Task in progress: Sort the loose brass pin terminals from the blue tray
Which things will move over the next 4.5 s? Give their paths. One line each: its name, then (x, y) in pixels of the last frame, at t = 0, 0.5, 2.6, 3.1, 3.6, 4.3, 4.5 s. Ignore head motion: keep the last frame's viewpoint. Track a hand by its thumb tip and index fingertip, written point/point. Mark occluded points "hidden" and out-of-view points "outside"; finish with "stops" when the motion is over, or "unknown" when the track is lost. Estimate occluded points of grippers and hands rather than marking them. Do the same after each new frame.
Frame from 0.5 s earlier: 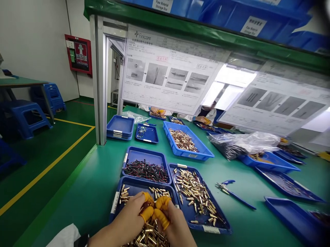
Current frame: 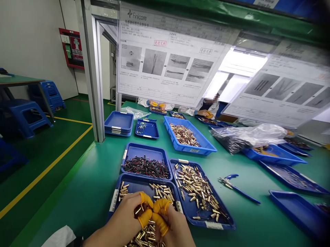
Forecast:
brass pin terminal: (139, 210) (152, 205) (157, 205) hidden hidden hidden hidden
short black and red wire piece: (153, 193) (155, 198) (152, 208) hidden hidden hidden hidden
short black and red wire piece: hidden hidden hidden hidden (152, 165) (161, 166) (157, 169)
left hand: (148, 212)/(151, 216) (149, 202)/(152, 201) (152, 217)/(151, 220) unknown
right hand: (152, 216)/(154, 221) (158, 207)/(156, 211) (146, 216)/(149, 208) (182, 171)/(180, 170) (152, 166)/(150, 164) (161, 164)/(161, 162) (156, 167)/(157, 165)

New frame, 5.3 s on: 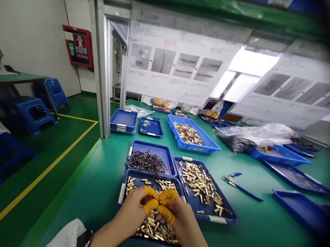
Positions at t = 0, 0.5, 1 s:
short black and red wire piece: (158, 202) (163, 209) (162, 208)
brass pin terminal: hidden (143, 207) (159, 210)
left hand: (156, 202)/(160, 201) (158, 206)/(159, 210) (160, 205)/(159, 200)
right hand: (157, 205)/(159, 204) (162, 207)/(161, 216) (163, 209)/(164, 214)

